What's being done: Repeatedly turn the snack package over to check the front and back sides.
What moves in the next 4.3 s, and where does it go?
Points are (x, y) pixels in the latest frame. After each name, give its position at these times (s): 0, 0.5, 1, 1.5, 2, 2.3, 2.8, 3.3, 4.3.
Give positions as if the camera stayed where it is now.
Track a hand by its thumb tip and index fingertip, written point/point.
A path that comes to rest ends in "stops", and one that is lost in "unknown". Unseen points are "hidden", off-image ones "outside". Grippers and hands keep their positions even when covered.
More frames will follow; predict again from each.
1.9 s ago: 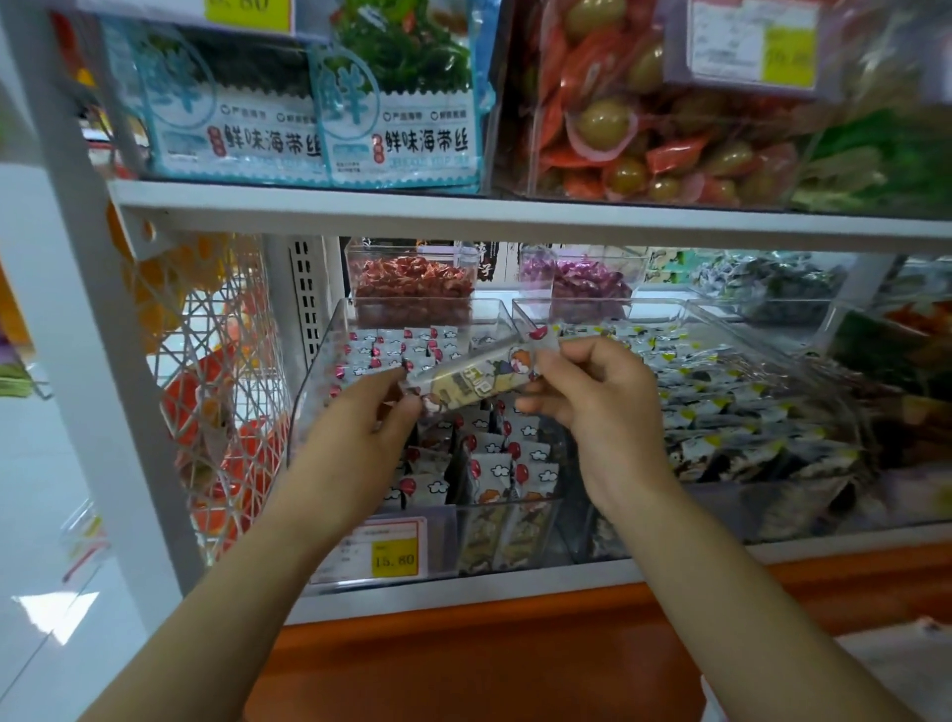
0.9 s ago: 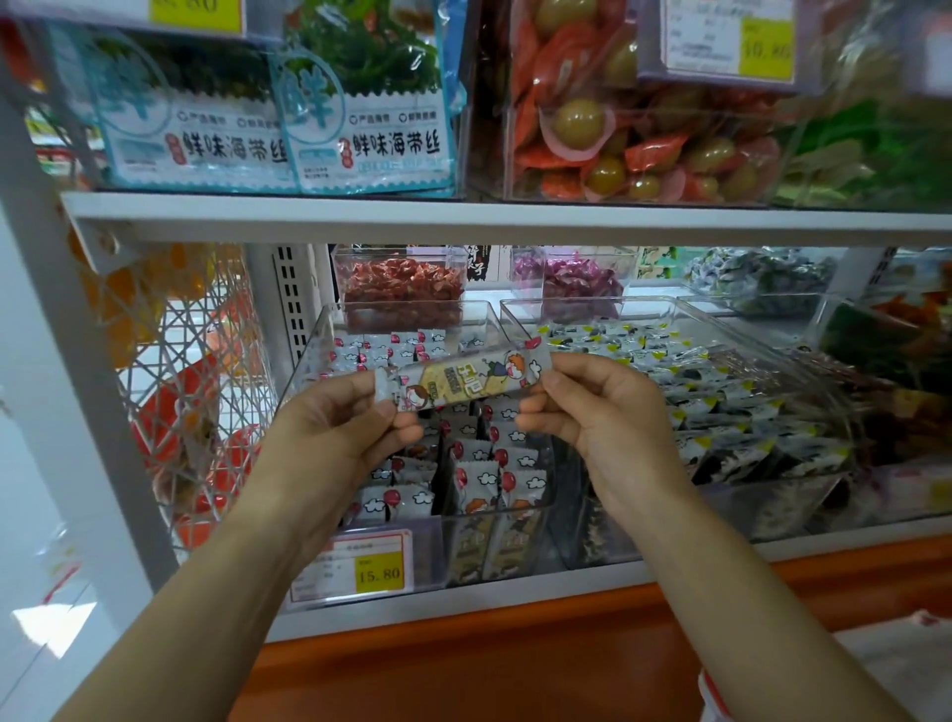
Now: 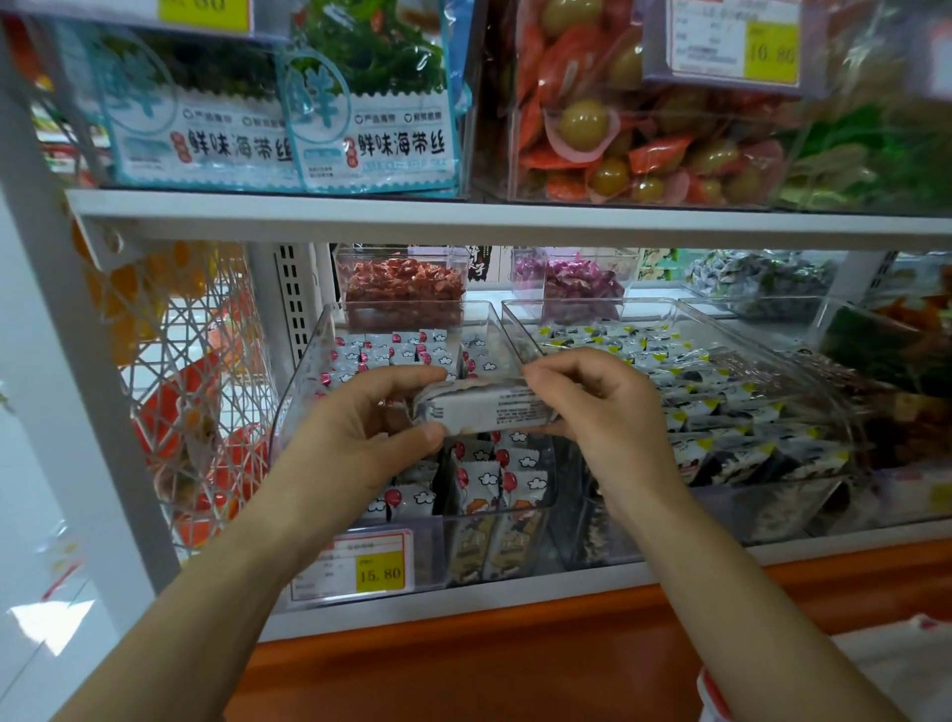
small white and yellow cartoon snack packet: (479, 406) (470, 440) (465, 429) (460, 413) (503, 339) (455, 312) (402, 352) (408, 350) (438, 380)
left hand: (440, 421)/(450, 364) (439, 418)/(424, 444) (440, 438)/(439, 397) (418, 406)/(436, 396) (416, 354)/(406, 367) (443, 392)/(425, 393) (422, 424)/(421, 370) (429, 404)/(417, 367) (381, 367)/(401, 390)
right hand: (525, 373)/(519, 376) (503, 383)/(498, 404) (508, 383)/(501, 405) (517, 382)/(504, 405) (513, 329)/(520, 319) (457, 291)/(479, 280) (386, 350)/(393, 334) (399, 339)/(404, 338) (514, 368)/(503, 375)

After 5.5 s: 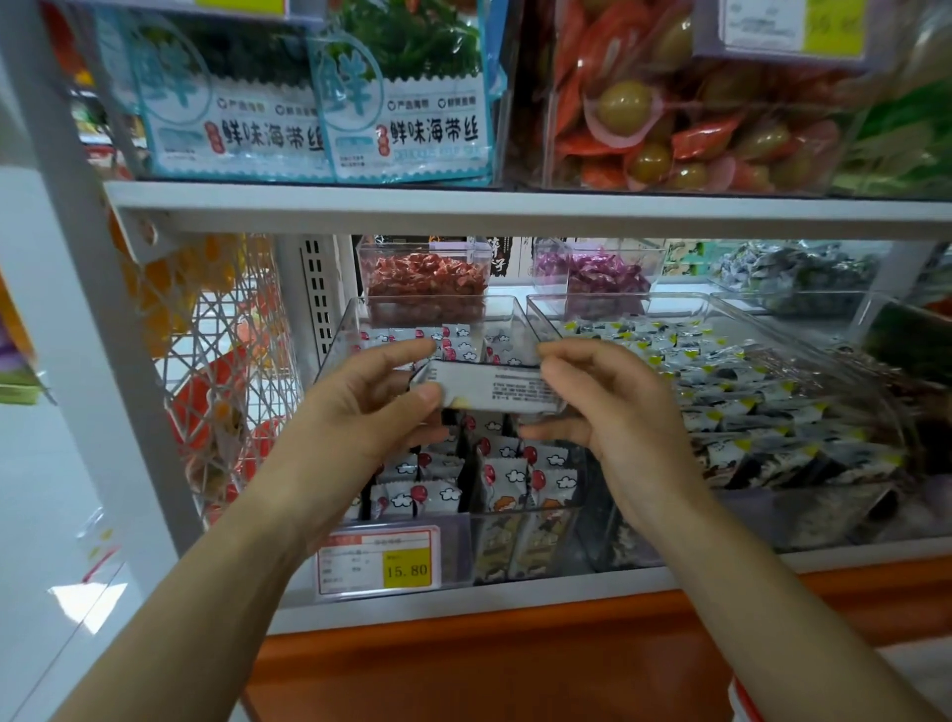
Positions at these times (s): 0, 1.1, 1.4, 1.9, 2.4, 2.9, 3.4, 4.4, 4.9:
small white and yellow cartoon snack packet: (488, 389) (497, 420) (498, 419) (501, 324) (437, 326) (434, 343) (449, 304) (462, 373) (476, 376)
left hand: (435, 391)/(442, 339) (465, 415)/(460, 396) (454, 399)/(466, 391) (431, 344)/(430, 350) (462, 371)/(433, 354) (452, 374)/(418, 339) (405, 353)/(426, 357) (383, 371)/(403, 380) (425, 387)/(423, 361)
right hand: (539, 373)/(532, 362) (533, 375)/(527, 409) (541, 376)/(526, 404) (521, 311)/(529, 310) (422, 321)/(434, 310) (427, 318)/(433, 320) (482, 264)/(477, 274) (540, 384)/(530, 357) (556, 378)/(534, 359)

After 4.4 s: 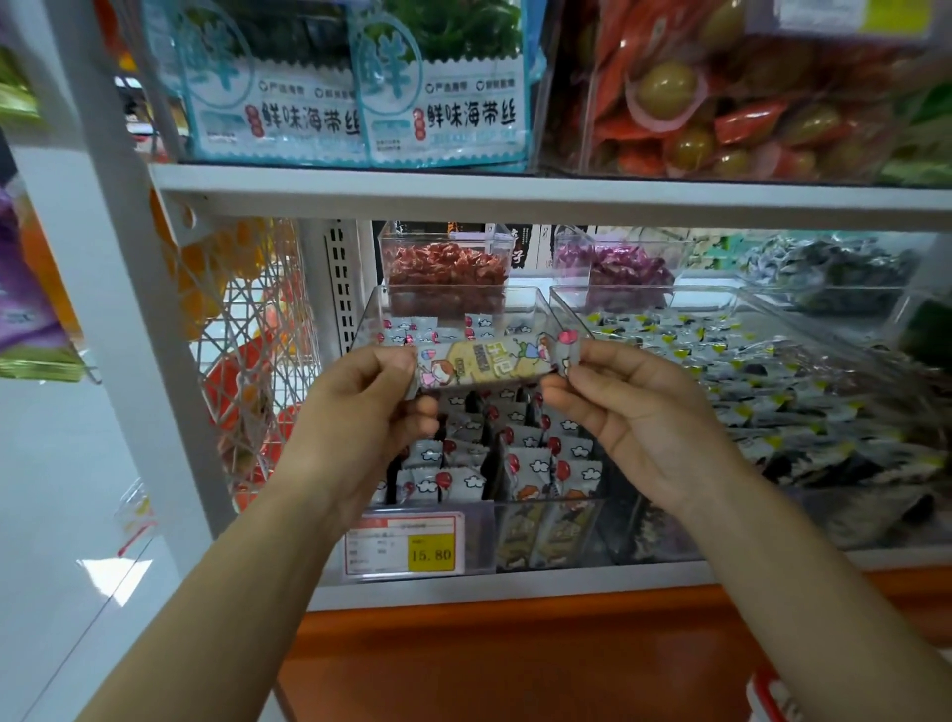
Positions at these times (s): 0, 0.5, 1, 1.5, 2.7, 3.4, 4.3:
small white and yellow cartoon snack packet: (488, 362) (503, 365) (521, 391) (506, 423) (501, 357) (460, 298) hidden
left hand: (409, 358)/(430, 368) (452, 375)/(450, 349) (481, 402)/(489, 344) (471, 404)/(467, 425) (452, 345)/(472, 349) (475, 364)/(461, 353) (484, 398)/(476, 360)
right hand: (567, 375)/(557, 348) (583, 369)/(561, 349) (560, 363)/(562, 381) (535, 379)/(532, 398) (527, 353)/(519, 311) (461, 281)/(470, 264) (533, 394)/(519, 388)

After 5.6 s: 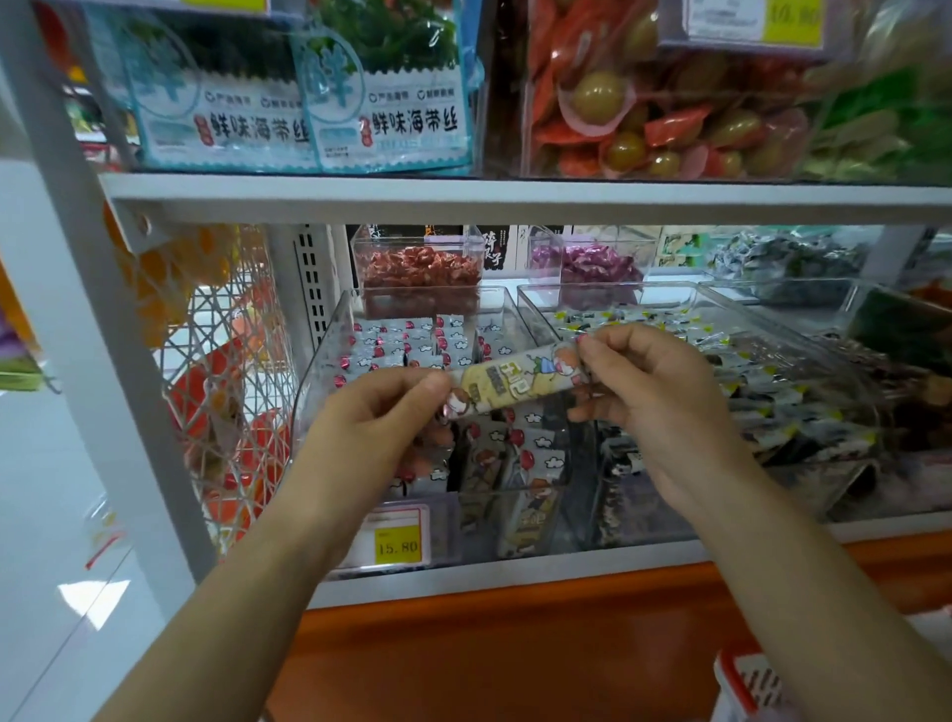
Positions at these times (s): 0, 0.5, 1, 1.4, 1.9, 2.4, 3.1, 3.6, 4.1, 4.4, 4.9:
small white and yellow cartoon snack packet: (510, 380) (495, 366) (497, 382) (514, 399) (509, 431) (501, 421) (475, 382) (491, 451) (474, 455) (484, 430) (480, 423)
left hand: (443, 378)/(465, 383) (414, 375)/(432, 383) (449, 392)/(458, 346) (472, 417)/(479, 354) (472, 403)/(460, 430) (477, 427)/(470, 394) (430, 372)/(447, 363) (438, 433)/(453, 399) (432, 423)/(443, 391) (426, 415)/(439, 390) (422, 397)/(436, 371)
right hand: (578, 344)/(566, 357) (571, 382)/(568, 343) (561, 376)/(563, 361) (561, 367)/(556, 377) (538, 380)/(537, 395) (540, 374)/(533, 398) (530, 401)/(517, 342) (471, 436)/(493, 410) (488, 436)/(449, 426) (485, 389)/(460, 379) (485, 382)/(493, 383)

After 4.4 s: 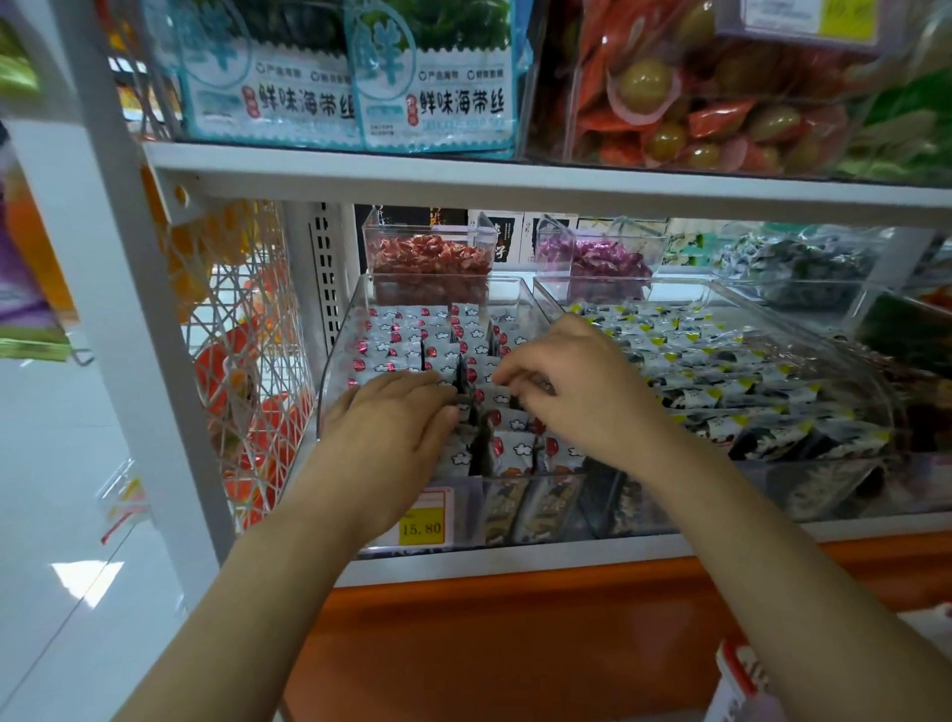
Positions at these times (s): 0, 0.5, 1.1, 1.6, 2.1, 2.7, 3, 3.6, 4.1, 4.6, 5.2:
small white and yellow cartoon snack packet: (506, 417) (505, 408) (517, 358) (488, 359) (514, 348) (533, 385) (534, 401) (525, 404) (504, 368) (559, 358) (527, 384)
left hand: (451, 400)/(461, 376) (448, 382)/(459, 357) (438, 352)/(463, 366) (405, 347)/(415, 388) (458, 367)/(474, 339) (480, 386)/(490, 343) (499, 393)/(486, 389) (501, 395)/(482, 395) (446, 348)/(469, 364) (499, 408)/(496, 387) (487, 450)/(477, 449)
right hand: (509, 376)/(483, 366) (511, 369)/(519, 369) (586, 331)/(583, 340) (564, 370)/(555, 329) (577, 346)/(581, 325) (570, 354)/(578, 369) (564, 357)/(575, 379) (555, 360)/(560, 381) (580, 351)/(547, 342) (587, 333)/(602, 314) (524, 349)/(534, 305)

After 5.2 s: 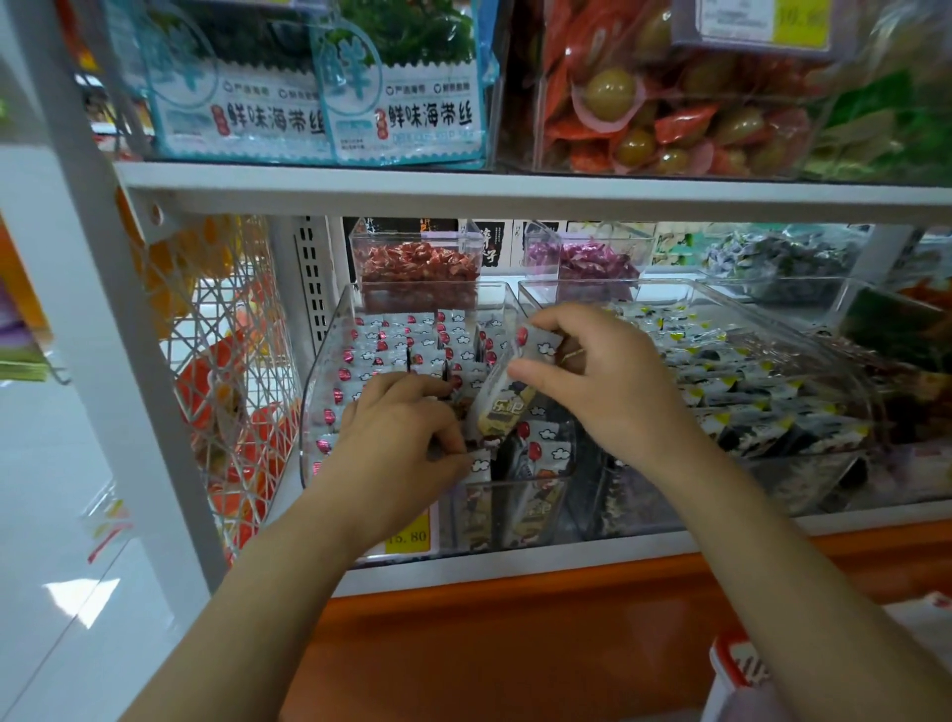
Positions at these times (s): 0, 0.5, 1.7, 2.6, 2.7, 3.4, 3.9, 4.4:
small white and yellow cartoon snack packet: (507, 390) (477, 441) (511, 365) (492, 349) (489, 358) (501, 398) (512, 394) (488, 360)
left hand: (471, 456)/(461, 455) (474, 455)/(465, 453) (444, 377)/(444, 335) (451, 363)/(445, 356) (457, 372)/(438, 347) (459, 377)/(457, 394) (482, 380)/(472, 377) (441, 353)/(455, 353)
right hand: (503, 355)/(513, 311) (456, 418)/(461, 408) (571, 307)/(571, 319) (552, 342)/(546, 324) (545, 347)/(530, 322) (531, 360)/(523, 371) (538, 351)/(531, 368) (536, 351)/(518, 331)

